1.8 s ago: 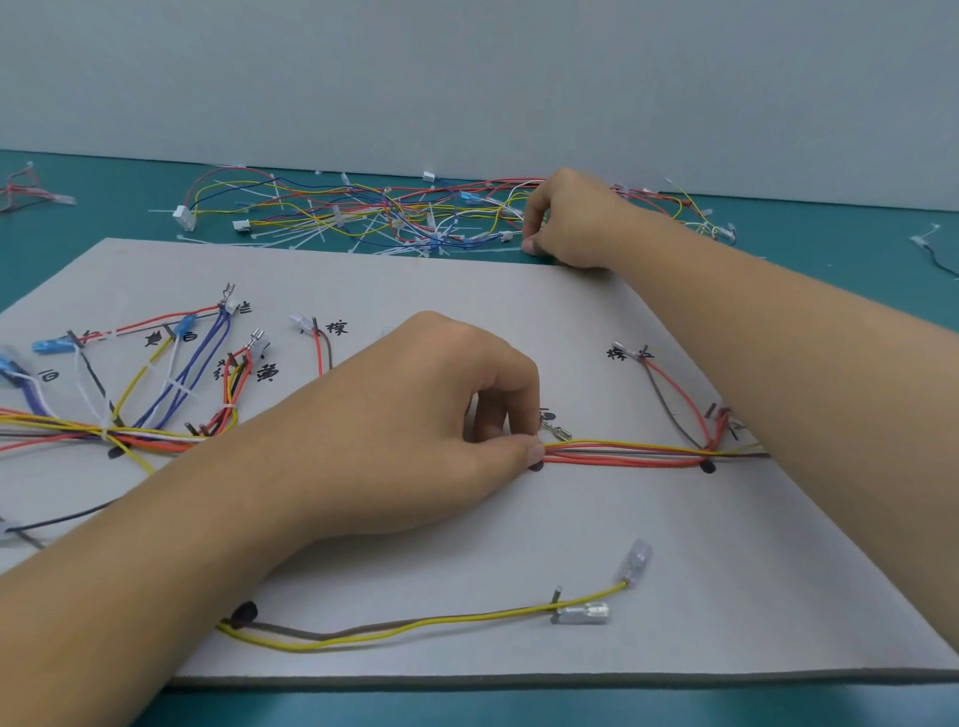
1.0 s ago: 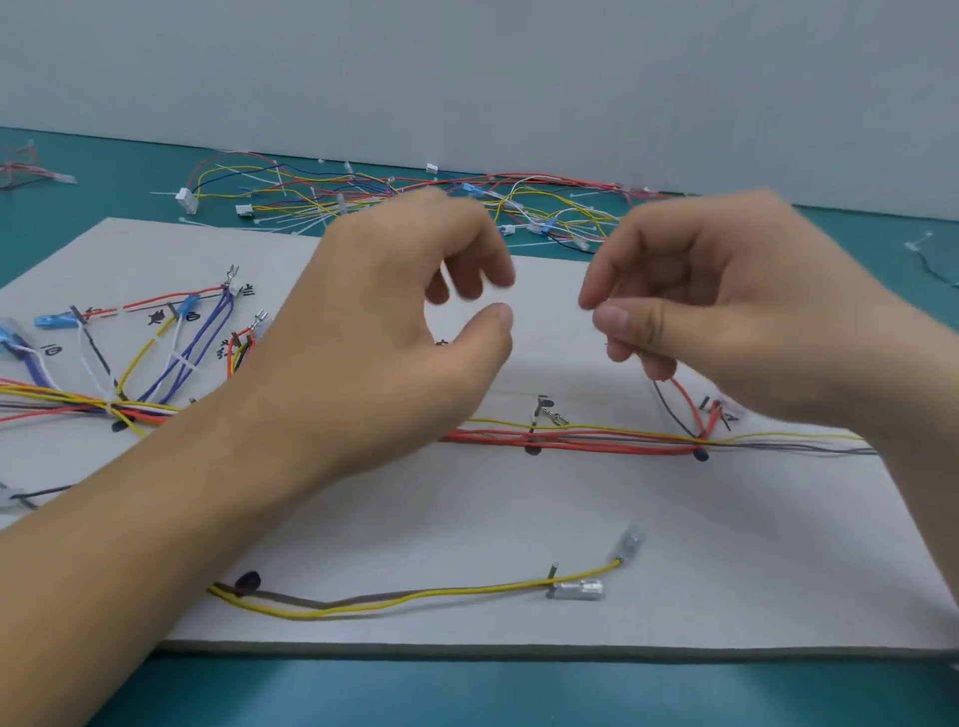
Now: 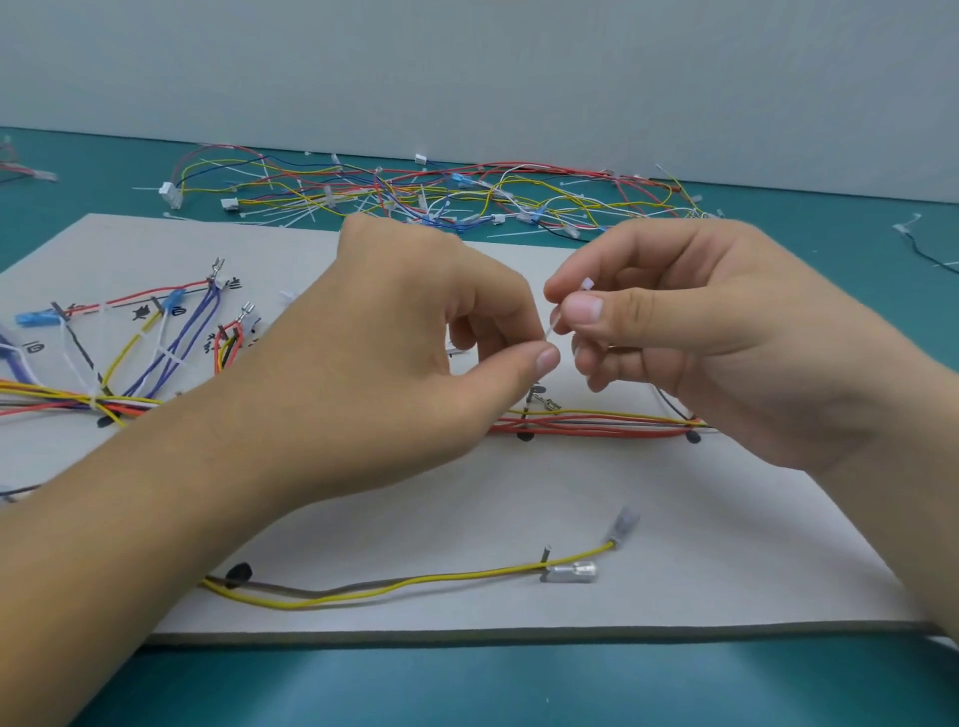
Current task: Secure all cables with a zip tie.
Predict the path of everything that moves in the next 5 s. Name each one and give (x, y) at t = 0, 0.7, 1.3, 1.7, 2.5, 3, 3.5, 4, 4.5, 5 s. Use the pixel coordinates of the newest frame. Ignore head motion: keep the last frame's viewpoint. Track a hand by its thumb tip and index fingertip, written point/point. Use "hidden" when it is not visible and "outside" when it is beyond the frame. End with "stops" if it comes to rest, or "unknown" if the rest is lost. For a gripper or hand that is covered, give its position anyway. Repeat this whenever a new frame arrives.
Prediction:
white zip tie: (545, 337) (541, 351) (579, 294) (529, 344) (524, 375) (522, 386) (526, 396) (525, 400) (527, 413) (537, 414)
multicolored wire harness: (509, 424) (509, 424) (520, 427) (521, 429) (522, 426) (523, 422) (524, 430) (521, 435) (534, 430) (564, 422)
left hand: (551, 350)/(531, 382) (554, 370)/(527, 386) (519, 408)/(513, 418) (524, 425)/(517, 430) (523, 406)/(498, 412) (517, 409)/(503, 410) (516, 434)/(516, 434) (597, 507)/(528, 427) (576, 482)/(530, 433) (562, 440)/(542, 444)
right hand: (575, 323)/(558, 304) (567, 334)/(552, 319) (605, 267)/(602, 258) (547, 311)/(539, 308) (542, 330)/(525, 330) (540, 330)/(527, 328) (530, 360)/(515, 356) (524, 368)/(511, 365) (527, 370)/(508, 368) (534, 373)/(511, 370)

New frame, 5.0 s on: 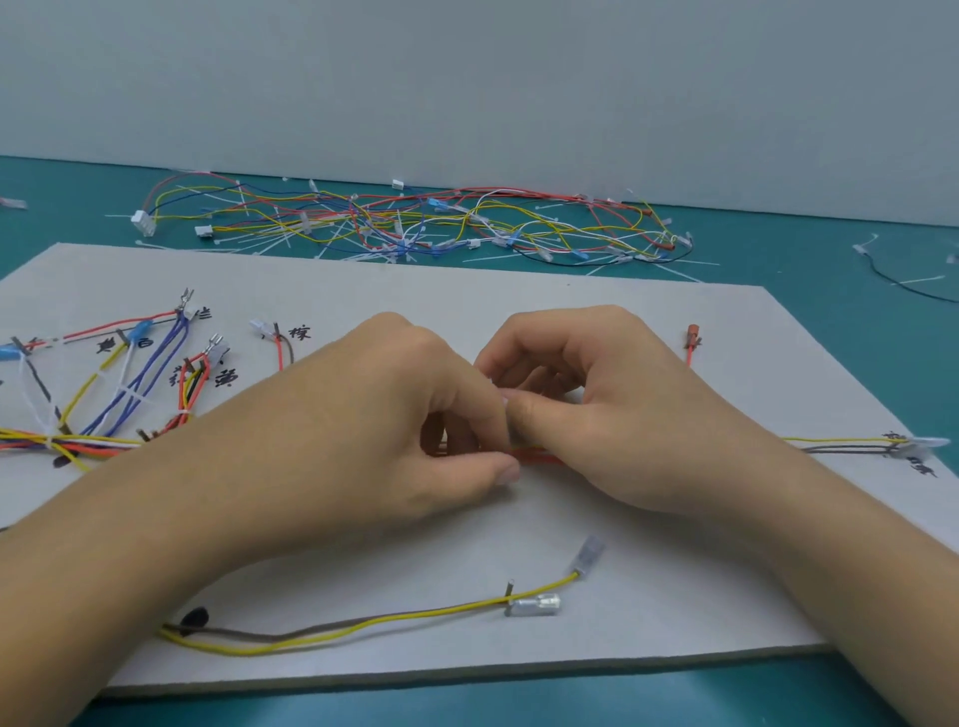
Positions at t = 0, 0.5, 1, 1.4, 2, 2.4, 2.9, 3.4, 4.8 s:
white zip tie: (503, 443) (514, 444) (503, 413) (484, 430) (479, 446) (475, 455) (496, 423) hidden (482, 444)
multicolored wire harness: (524, 454) (488, 459) stops
left hand: (525, 471)/(507, 474) (502, 447)/(501, 464) (500, 421)/(492, 442) (492, 398)/(474, 426) (498, 408)/(466, 440) (508, 418)/(472, 443) (516, 423)/(479, 445) (514, 423)/(479, 443) (514, 413)/(497, 415)
right hand: (501, 401)/(478, 400) (508, 405)/(480, 406) (507, 391)/(497, 395) (512, 396)/(501, 402) (508, 408)/(499, 411) (506, 419)/(497, 423) (516, 427)/(504, 430) (513, 434)/(502, 441) (523, 407)/(514, 423)

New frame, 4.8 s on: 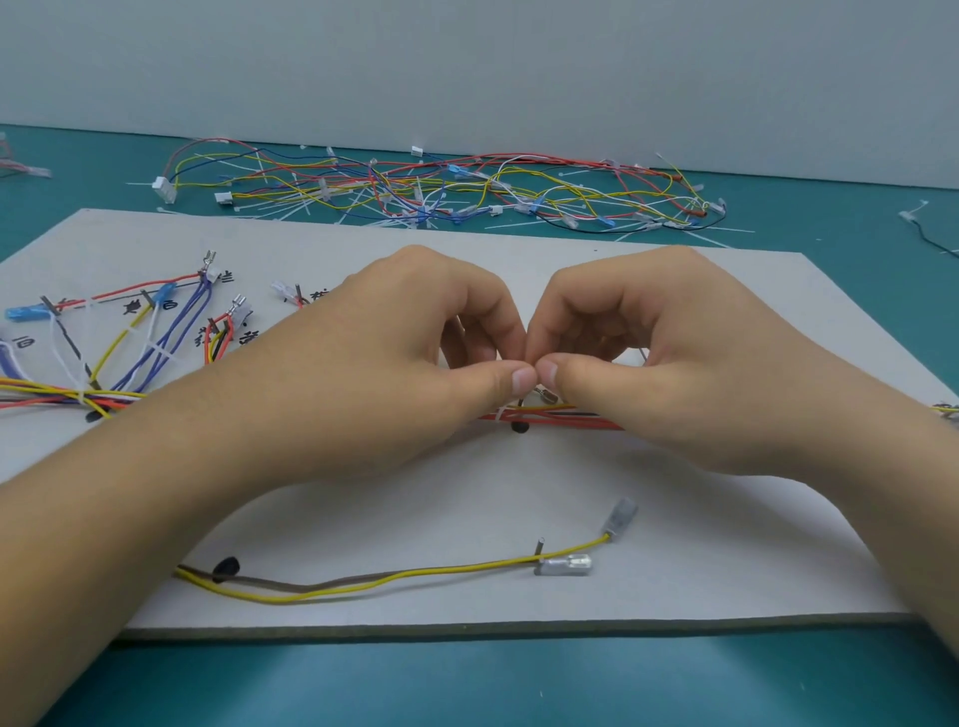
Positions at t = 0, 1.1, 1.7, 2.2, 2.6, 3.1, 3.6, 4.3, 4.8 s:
white zip tie: (509, 405) (543, 349) (527, 372) (543, 372) (535, 370) (529, 384) (535, 347) stops
multicolored wire harness: (515, 415) (528, 416) (527, 419) (528, 420) (530, 416) (530, 418) (540, 416) stops
left hand: (544, 372)/(525, 375) (532, 406)/(519, 405) (539, 409)/(510, 401) (529, 415)/(506, 415) (528, 410)/(502, 419) (549, 413)/(511, 408) (556, 403)/(523, 409) (555, 381)/(511, 406) (543, 388)/(510, 401)
right hand: (552, 367)/(543, 383) (594, 297)/(586, 309) (546, 345)/(545, 360) (573, 350)/(564, 370) (566, 335)/(569, 360) (558, 344)/(558, 366) (627, 316)/(610, 331) (646, 319)/(641, 333) (637, 349)/(645, 351)

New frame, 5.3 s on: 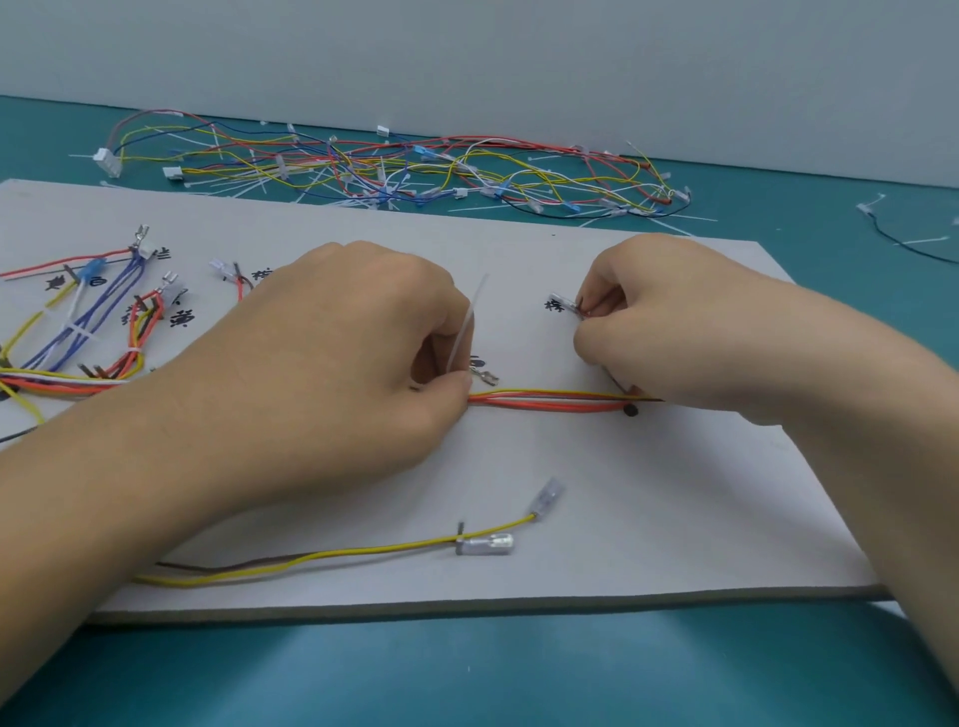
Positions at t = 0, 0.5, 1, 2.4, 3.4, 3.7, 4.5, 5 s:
white zip tie: hidden hidden hidden hidden hidden hidden (362, 185) (439, 279)
multicolored wire harness: (474, 399) (430, 412) (398, 412) (395, 410) (335, 414) stops
white wiring layout board: (402, 385) (316, 395) (320, 397) (274, 401) (278, 416) stops
left hand: (464, 377)/(444, 396) (414, 405)/(416, 401) (392, 390)/(409, 392) (387, 371)/(351, 374) (424, 350)/(376, 357) (423, 349)/(377, 353) (441, 261)/(356, 304) (429, 279)/(445, 299)
right hand: (601, 339)/(585, 329) (555, 339)/(554, 332) (583, 366)/(568, 353) (555, 350)/(559, 365) (421, 193)/(385, 203) (393, 208)/(370, 204) (414, 193)/(423, 194) (521, 288)/(546, 262)

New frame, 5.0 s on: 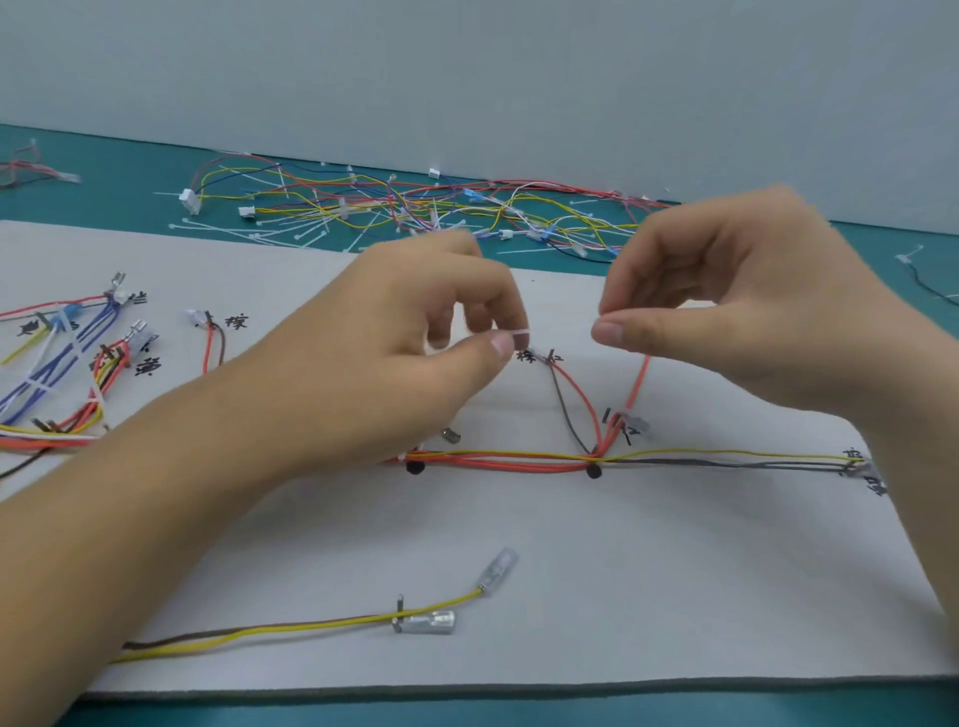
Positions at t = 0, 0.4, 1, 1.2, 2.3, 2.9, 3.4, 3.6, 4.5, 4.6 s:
white zip tie: (517, 333) (531, 324) (544, 376) (542, 426) (604, 352) (582, 407) (579, 428) (580, 439) (586, 495) (588, 500)
multicolored wire harness: (412, 457) (412, 457) (412, 457) (412, 457) (544, 468) (544, 464) (510, 466) (261, 453) stops
left hand: (512, 335)/(523, 352) (526, 334)/(517, 367) (542, 398)/(533, 425) (554, 426)/(526, 456) (550, 480)/(537, 470) (541, 473)/(538, 461) (570, 494)/(583, 503) (653, 545)/(586, 501) (595, 531)/(602, 503) (598, 530)/(604, 497)
right hand: (592, 343)/(619, 321) (599, 344)/(610, 319) (590, 351)/(596, 311) (567, 372)/(566, 330) (621, 301)/(625, 273) (580, 362)/(575, 347) (591, 386)/(571, 378) (598, 389)/(575, 380) (588, 392)/(570, 383) (582, 396)/(569, 388)

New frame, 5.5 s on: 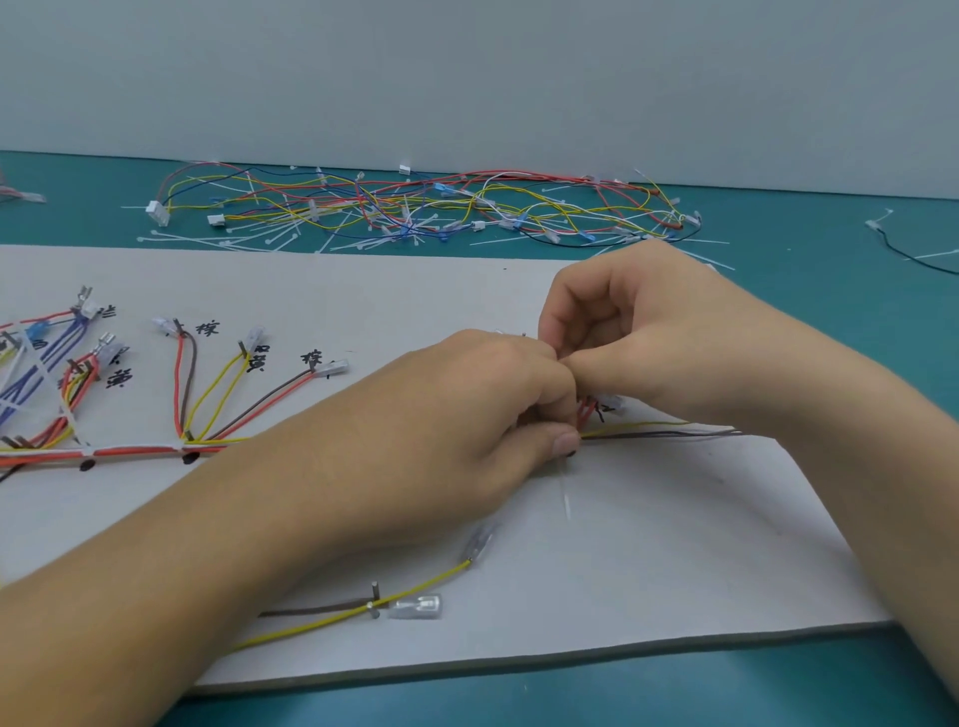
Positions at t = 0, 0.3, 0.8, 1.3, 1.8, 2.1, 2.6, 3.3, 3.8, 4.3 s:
white zip tie: (563, 472) hidden hidden hidden hidden hidden (553, 439) (554, 432) (537, 438) (535, 438)
left hand: (569, 435)/(555, 450) (600, 514)/(567, 471) (609, 509)/(571, 475) (594, 474)/(566, 464) (594, 484)/(563, 474) (585, 441)/(540, 452) (556, 402)/(547, 445) (562, 407)/(542, 444) (544, 388)/(515, 434) (547, 388)/(514, 434)
right hand: (567, 375)/(549, 365) (563, 374)/(550, 365) (561, 381)/(545, 371) (559, 378)/(546, 369) (560, 380)/(545, 369) (571, 385)/(545, 378) (574, 387)/(549, 377) (570, 383)/(552, 371) (569, 402)/(562, 375) (569, 405)/(560, 379)

